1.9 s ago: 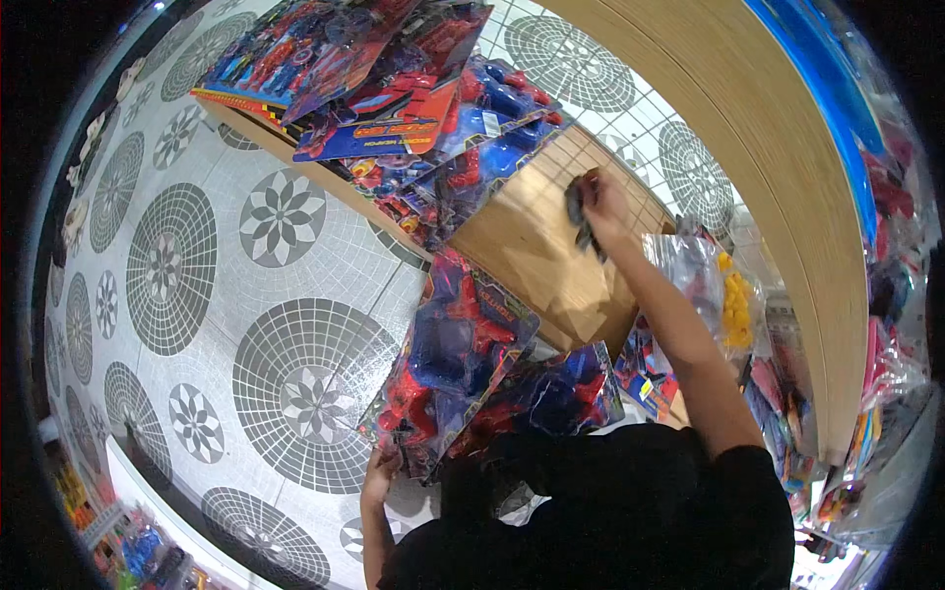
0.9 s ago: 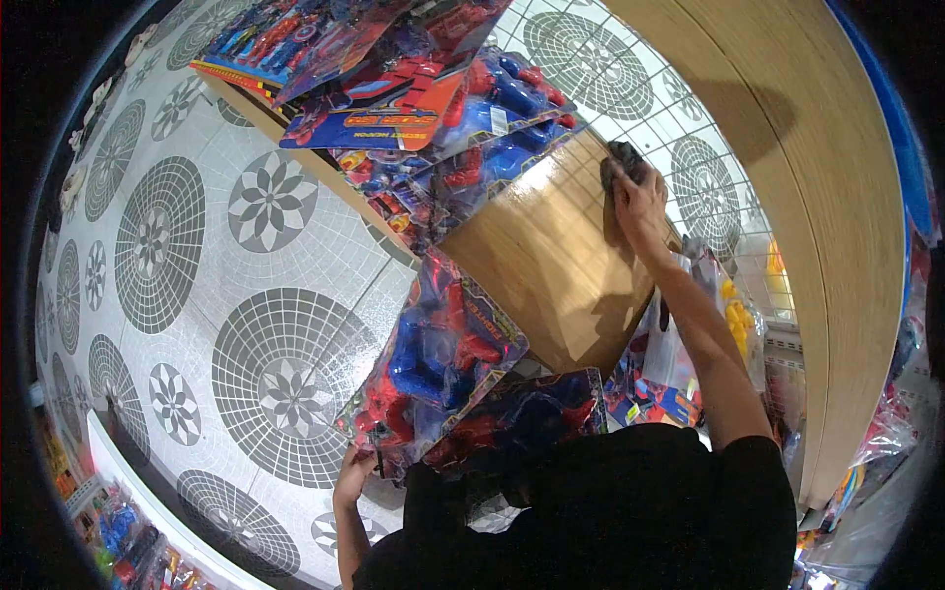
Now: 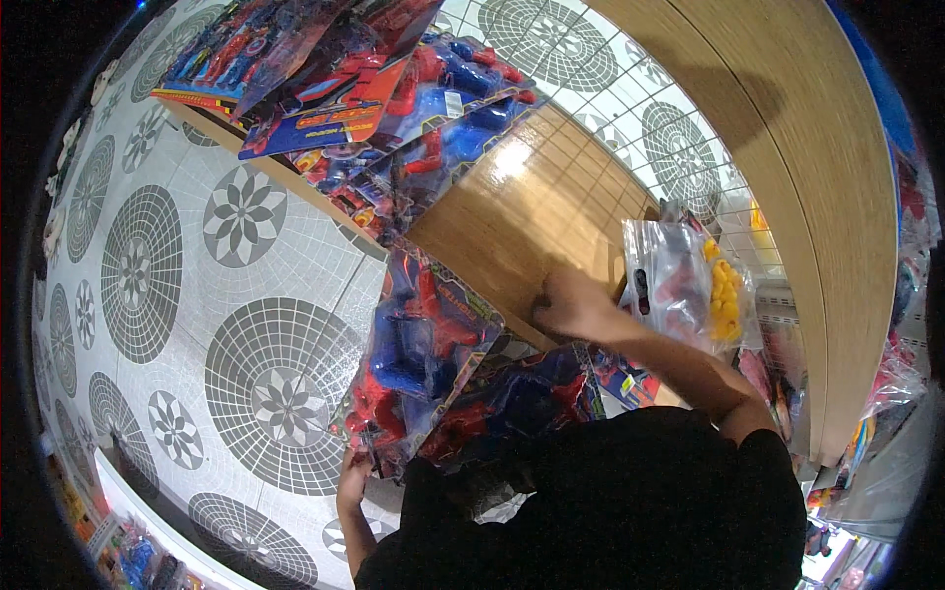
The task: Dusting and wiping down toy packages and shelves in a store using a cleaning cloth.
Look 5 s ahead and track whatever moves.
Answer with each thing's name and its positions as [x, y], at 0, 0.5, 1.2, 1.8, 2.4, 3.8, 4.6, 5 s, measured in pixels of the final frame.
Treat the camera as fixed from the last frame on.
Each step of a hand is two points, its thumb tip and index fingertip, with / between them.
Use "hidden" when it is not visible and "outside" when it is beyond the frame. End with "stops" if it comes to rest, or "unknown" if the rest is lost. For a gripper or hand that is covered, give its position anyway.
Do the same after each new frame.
dark grey cleaning cloth: [543, 305] [510, 285] [537, 229] [544, 245] [544, 245] [344, 329] [349, 258] [297, 424]
Spider-Man figure blister pack: [416, 351] [411, 353] [407, 331] [355, 346] [315, 352] [312, 347] [291, 328] [279, 324]
Spider-Man figure blister pack: [443, 155] [443, 155] [443, 155] [436, 153] [424, 296] [345, 410] [304, 407] [299, 383]
left hand: [367, 459]/[365, 444] [364, 458]/[360, 443] [353, 444]/[349, 434] [312, 450]/[314, 458] [321, 401]/[349, 369] [305, 467]/[310, 453] [295, 449]/[301, 436] [289, 459]/[290, 440]
right hand: [550, 304]/[560, 283] [518, 287]/[508, 263] [537, 200]/[522, 188] [459, 159]/[467, 171] [465, 352]/[473, 360] [386, 298]/[363, 273] [357, 284]/[343, 249] [337, 446]/[299, 443]

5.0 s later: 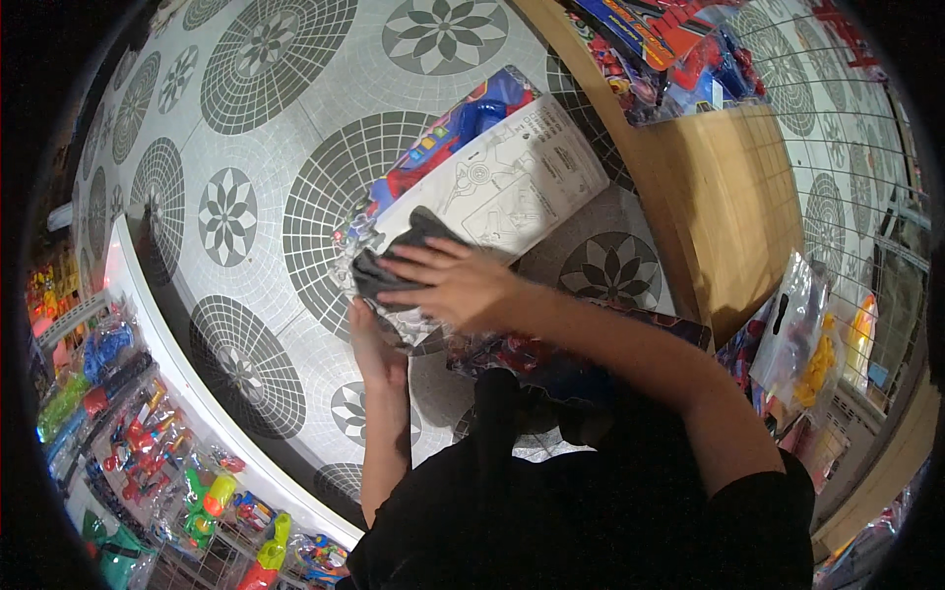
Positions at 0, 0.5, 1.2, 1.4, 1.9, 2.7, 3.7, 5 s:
dark grey cleaning cloth: [402, 260] [409, 205] [522, 236] [616, 271] [687, 245] [698, 143] hidden [747, 170]
Spider-Man figure blister pack: [433, 149] [410, 143] [420, 125] [420, 125] [420, 125] [420, 125] hidden hidden
Spider-Man figure blister pack: [480, 206] [462, 189] [362, 265] stops
Spider-Man figure blister pack: [694, 77] [694, 77] [694, 77] [694, 77] [694, 77] [694, 77] [385, 83] [480, 80]
Spider-Man glove launcher pack: outside outside outside outside outside outside [513, 179] [586, 229]
Spider-Man glove launcher pack: [660, 22] [660, 22] [660, 22] [660, 22] [660, 22] [725, 60] [414, 121] [437, 184]
left hand: [358, 297]/[367, 277] [356, 300]/[358, 283] [340, 308]/[313, 293] [390, 216]/[340, 156] outside [624, 80]/[649, 33] [559, 367]/[560, 353] [628, 258]/[681, 211]
right hand: [430, 306]/[390, 282] [418, 264]/[389, 225] [550, 268]/[530, 247] [621, 308]/[614, 290] [696, 206]/[679, 208] [694, 86]/[664, 76] [571, 300]/[550, 275] [746, 210]/[748, 188]

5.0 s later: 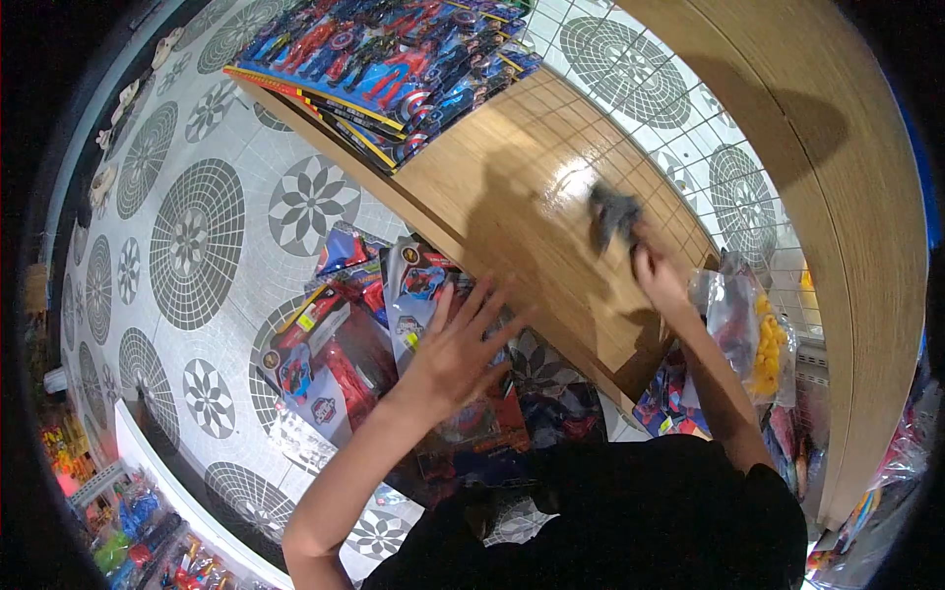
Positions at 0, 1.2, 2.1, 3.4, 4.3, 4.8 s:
dark grey cleaning cloth: [613, 214] [592, 143] [499, 246] [507, 300] [570, 232] [594, 159]
left hand: [501, 369]/[531, 311] [504, 347]/[542, 297] [466, 283]/[478, 256] [434, 337]/[416, 290] [459, 236]/[430, 175] [404, 137]/[445, 81]
right hand: [631, 249]/[629, 224] [616, 164]/[610, 155] [536, 293]/[517, 281] [529, 329]/[500, 308] [578, 252]/[573, 217] [597, 168]/[595, 134]

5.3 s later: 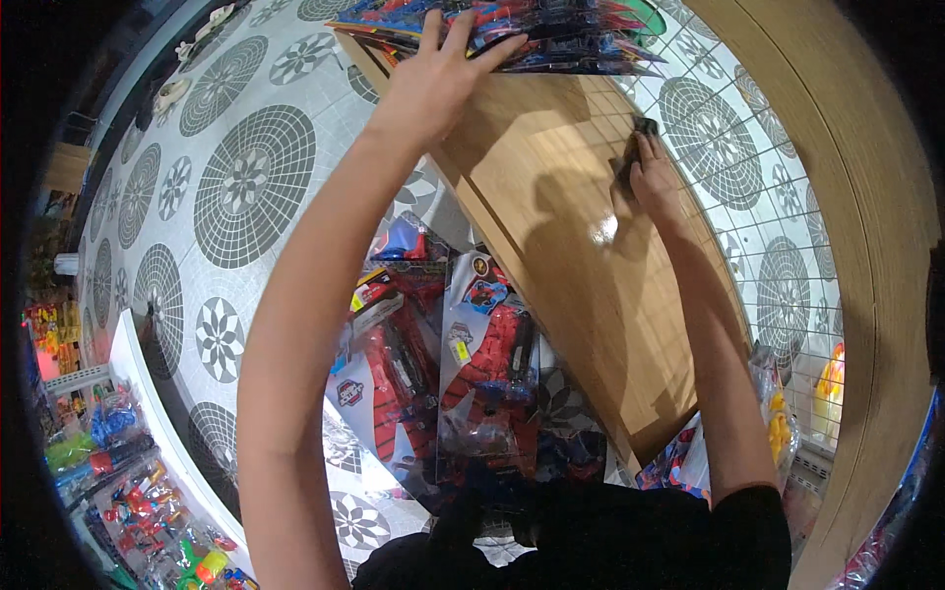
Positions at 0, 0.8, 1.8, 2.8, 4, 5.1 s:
dark grey cleaning cloth: [633, 155] [553, 157] [608, 270] [611, 271] [610, 264] [473, 308]
Spider-Man glove launcher pack: [490, 369] [490, 369] [490, 369] [476, 375] [509, 337] [537, 292]
stack of blue superhero figure packs: [495, 29] [483, 40] [472, 74] [483, 95] stops
left hand: [452, 82]/[529, 36] [447, 115]/[498, 84] [461, 207]/[502, 180] [491, 474]/[518, 449] [441, 426]/[451, 389] [451, 389]/[453, 366]
right hand: [617, 162]/[619, 138] [535, 155]/[521, 139] [631, 292]/[613, 262] [634, 300]/[618, 270] [629, 288]/[622, 244] [478, 364]/[444, 327]

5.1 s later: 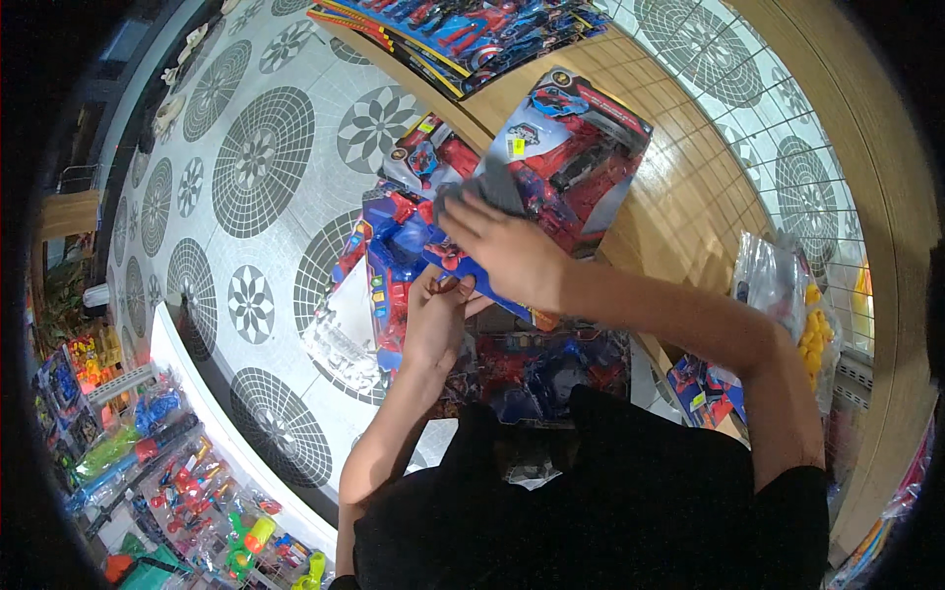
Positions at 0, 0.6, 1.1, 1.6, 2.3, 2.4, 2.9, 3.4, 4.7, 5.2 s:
dark grey cleaning cloth: [481, 198] [479, 269] [620, 185] [653, 218] [557, 132] [527, 151] [577, 110] [515, 83] [651, 253] [616, 215]
Spider-Man glove launcher pack: [549, 184] [535, 187] [523, 204] [512, 175] [516, 190] [490, 211] [512, 200] [495, 196] [599, 142] [578, 119]
left hand: [468, 281]/[468, 256] [454, 300]/[449, 266] [447, 299]/[444, 269] [410, 278]/[404, 263] [425, 305]/[411, 257] [389, 270]/[401, 241] [414, 268]/[431, 248] [417, 261]/[434, 243] [532, 215]/[545, 157] [484, 245]/[486, 236]
right hand: [495, 254]/[455, 217] [530, 318]/[489, 297] [629, 221]/[602, 200] [682, 207]/[662, 183] [546, 175]/[535, 124] [523, 208]/[506, 152] [562, 154]/[556, 119] [519, 125]/[508, 92] [649, 205]/[637, 231] [614, 173]/[605, 181]

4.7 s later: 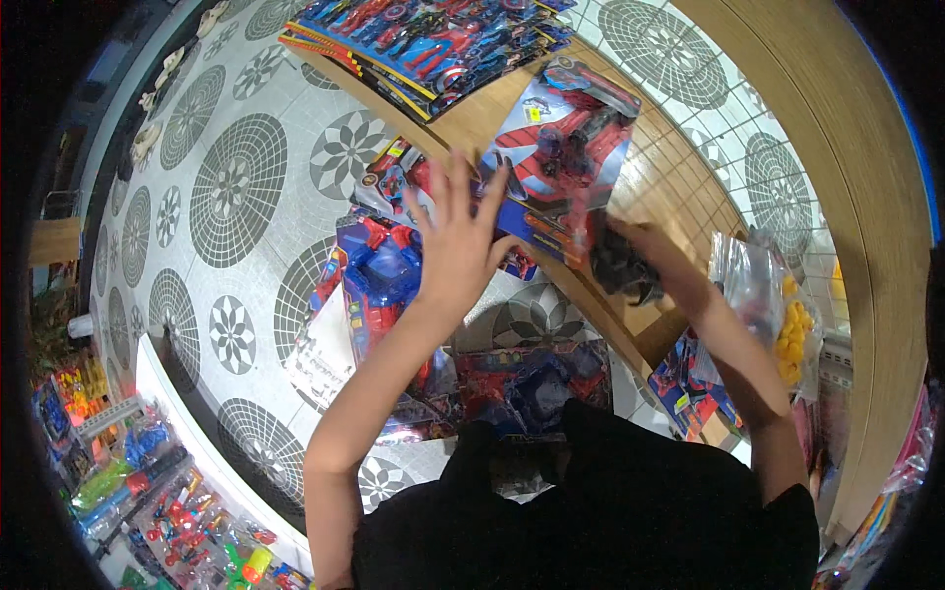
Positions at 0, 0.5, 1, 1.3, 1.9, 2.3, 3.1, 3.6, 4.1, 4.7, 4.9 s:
dark grey cleaning cloth: [620, 263] [583, 229] [595, 217] [554, 200] [606, 227] [588, 231] [632, 260] [567, 159] [523, 135] [505, 122] [403, 242]
Spider-Man glove launcher pack: [558, 159] [536, 138] [564, 131] [532, 115] [520, 108] stops
Spider-Man glove launcher pack: [406, 189] [406, 189] [406, 189] [442, 205] [388, 235] [354, 254] [460, 243] [455, 274] [456, 234] [463, 220] [461, 209]
left hand: [499, 237]/[507, 178] [455, 269]/[457, 259] [478, 270]/[482, 267] [483, 249]/[487, 253] [409, 262]/[417, 267] [349, 289]/[342, 258] [433, 310]/[414, 285] [471, 335]/[472, 312] [451, 347]/[436, 310] [428, 342]/[410, 298] [421, 340]/[403, 297]
right hand: [615, 216]/[605, 242] [578, 187]/[570, 196] [593, 182]/[588, 190] [543, 160]/[545, 172] [601, 180]/[591, 200] [593, 181]/[577, 199] [629, 201]/[609, 206] [584, 217]/[568, 175] [517, 182]/[509, 135] [511, 164]/[505, 125] [447, 293]/[422, 254]

